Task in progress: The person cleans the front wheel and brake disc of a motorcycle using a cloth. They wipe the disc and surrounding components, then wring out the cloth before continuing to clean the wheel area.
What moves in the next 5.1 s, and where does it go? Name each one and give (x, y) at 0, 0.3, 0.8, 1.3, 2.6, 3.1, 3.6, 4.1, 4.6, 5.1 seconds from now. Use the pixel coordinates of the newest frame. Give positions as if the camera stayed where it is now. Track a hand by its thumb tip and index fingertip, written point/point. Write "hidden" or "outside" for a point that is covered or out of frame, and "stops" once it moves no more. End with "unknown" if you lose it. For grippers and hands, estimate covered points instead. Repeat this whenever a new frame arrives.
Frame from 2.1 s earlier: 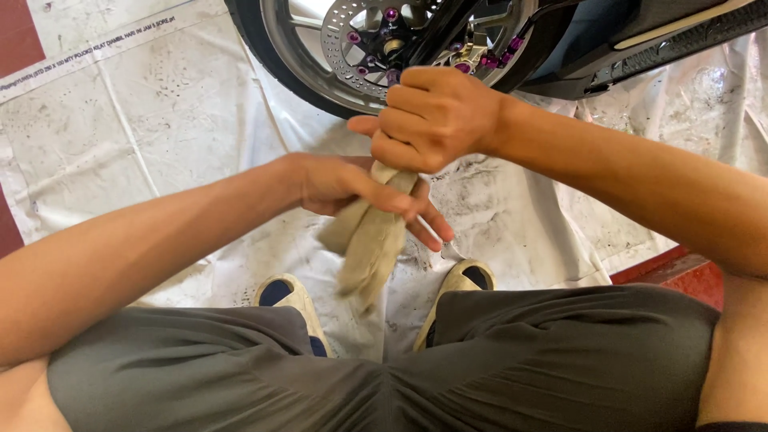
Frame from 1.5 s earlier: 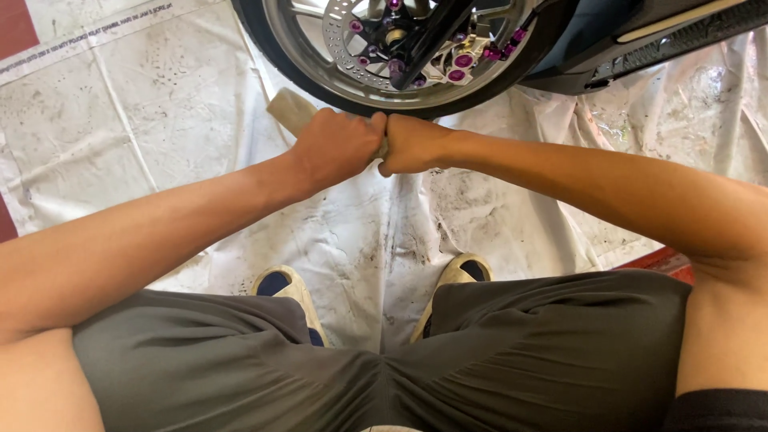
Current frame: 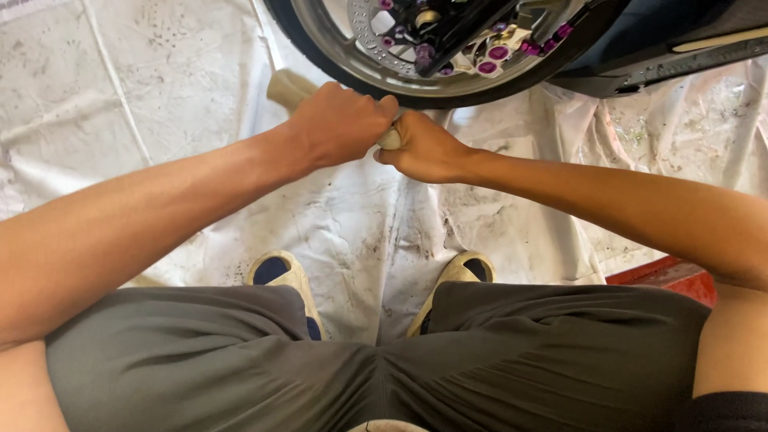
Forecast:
beige cleaning cloth: (382, 136) (372, 136) (383, 141) (373, 141) (387, 191) (394, 195) (396, 152) (394, 219) (401, 177) (397, 152)
left hand: (375, 120)/(367, 116) (379, 116)/(368, 114) (396, 110)/(379, 114) (396, 122)/(381, 119) (397, 193)/(397, 194) (425, 210)/(427, 201) (396, 133)/(423, 149) (387, 264)/(404, 247) (419, 214)/(401, 210) (370, 152)/(369, 136)
right hand: (384, 158)/(401, 167) (365, 170)/(392, 163) (366, 179)/(401, 169) (356, 168)/(363, 189) (411, 169)/(421, 144) (392, 122)/(387, 97) (414, 91)/(417, 83) (391, 134)/(391, 138) (395, 115)/(392, 118) (398, 178)/(413, 182)

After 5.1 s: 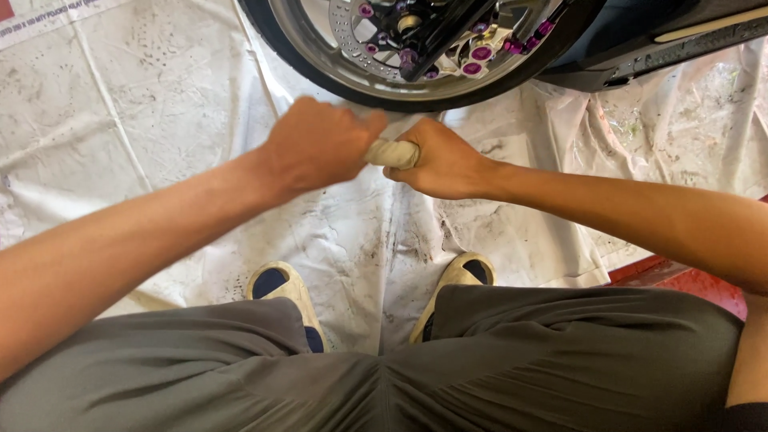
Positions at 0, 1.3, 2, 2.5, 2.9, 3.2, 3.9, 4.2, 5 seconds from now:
beige cleaning cloth: (391, 152) (389, 184) (408, 199) (408, 192) (389, 155) (385, 140) (378, 136) (388, 134) (377, 193)
left hand: (363, 153)/(362, 138) (372, 189)/(365, 206) (413, 264)/(427, 243) (432, 241)/(419, 246) (411, 174)/(384, 189) (382, 160)/(370, 153) (365, 87)/(352, 93) (392, 82)/(379, 78) (367, 176)/(357, 210)
right hand: (393, 178)/(408, 181) (405, 160)/(408, 159) (375, 146)/(399, 136) (388, 119)/(368, 110) (400, 121)/(413, 128) (406, 147)/(419, 142) (364, 182)/(393, 174) (372, 191)/(416, 179) (411, 199)/(409, 185)

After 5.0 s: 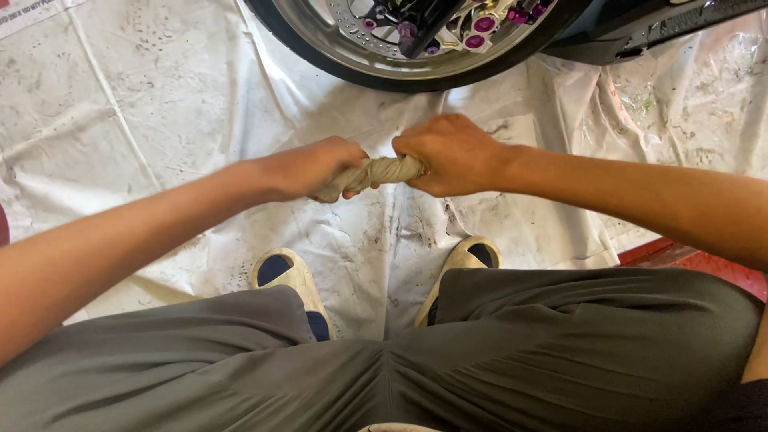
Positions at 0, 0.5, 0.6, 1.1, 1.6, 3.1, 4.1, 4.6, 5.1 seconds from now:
beige cleaning cloth: (378, 172) (395, 200) (394, 211) (407, 159) (393, 153) (405, 148) (395, 165) (424, 182) (422, 170)
left hand: (367, 153)/(358, 189) (377, 222)/(406, 216) (378, 259)/(410, 248) (427, 193)/(448, 174) (418, 184)/(396, 175) (408, 99)/(404, 92) (387, 175)/(375, 192) (414, 226)/(437, 219) (436, 226)/(439, 219)
right hand: (414, 177)/(411, 163) (387, 120)/(416, 123) (377, 129)/(397, 128) (380, 70)/(377, 50) (400, 112)/(417, 102) (387, 232)/(434, 205) (411, 177)/(421, 170) (393, 134)/(404, 107) (373, 99)/(372, 80)

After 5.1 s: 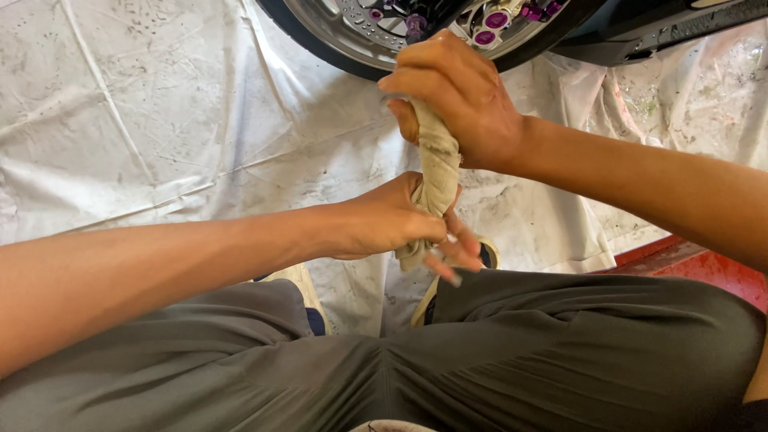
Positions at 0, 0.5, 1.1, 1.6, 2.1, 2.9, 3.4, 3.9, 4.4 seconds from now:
beige cleaning cloth: (437, 174) (402, 158) (383, 99) (383, 101) (387, 101) (368, 104) (345, 117) (359, 83) (370, 109)
left hand: (447, 233)/(450, 226) (425, 192)/(395, 203) (375, 60)/(341, 63) (382, 34)/(358, 44) (378, 23)/(355, 45) (328, 117)/(338, 89) (355, 82)/(357, 116) (360, 54)/(364, 69) (361, 64)/(356, 68)
right hand: (388, 95)/(391, 74) (394, 135)/(426, 116) (374, 143)/(412, 138) (365, 158)/(413, 159) (371, 162)/(416, 158) (392, 150)/(387, 132) (392, 145)/(374, 91) (377, 119)/(370, 68) (379, 105)/(380, 100)

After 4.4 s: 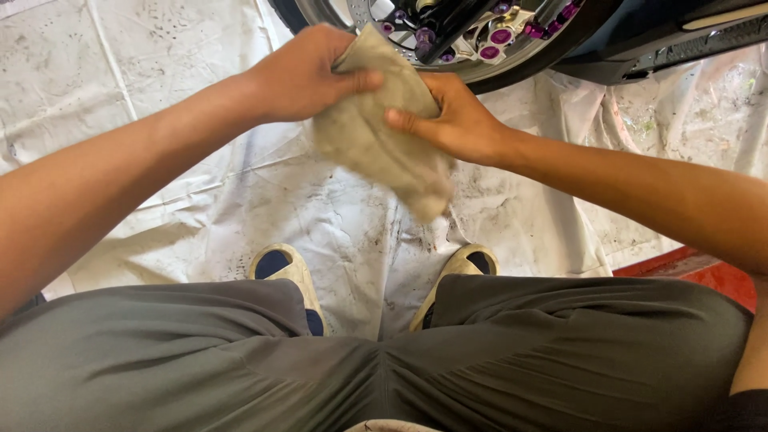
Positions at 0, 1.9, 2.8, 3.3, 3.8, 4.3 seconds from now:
beige cleaning cloth: (382, 126) (323, 1) (325, 79) (425, 75) (509, 20) (404, 72)
right hand: (390, 123)/(391, 118) (328, 48)/outside (328, 72)/(326, 45) (440, 57)/(450, 55) (513, 24)/outside (410, 53)/(399, 63)

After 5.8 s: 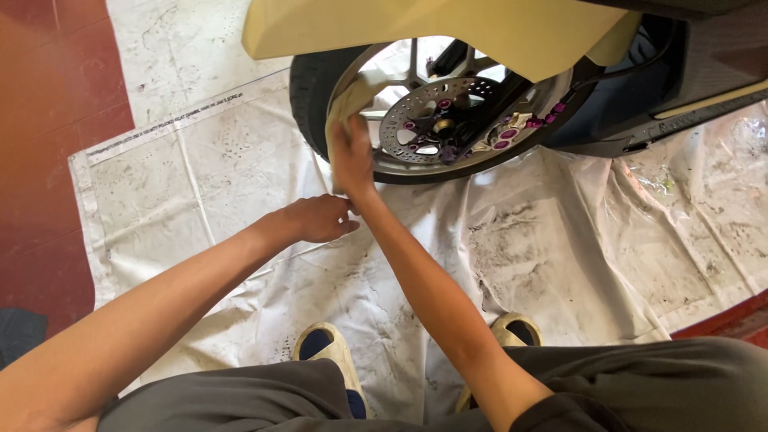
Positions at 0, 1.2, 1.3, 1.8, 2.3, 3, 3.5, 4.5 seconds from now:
beige cleaning cloth: (348, 108) (546, 124) (493, 161) (350, 252) (350, 222) (429, 264) (516, 306) outside
left hand: (355, 223)/(348, 219) (399, 162)/(426, 104) (401, 163)/(427, 105) (406, 203)/(400, 178) (334, 213)/(340, 202) (420, 251)/(414, 249) (527, 331)/(518, 300) unknown
right hand: (332, 120)/(341, 106) (519, 140)/(530, 119) (491, 159)/(504, 142) (357, 232)/(351, 213) (345, 229)/(354, 189) (431, 263)/(439, 248) (553, 344)/(523, 308) outside

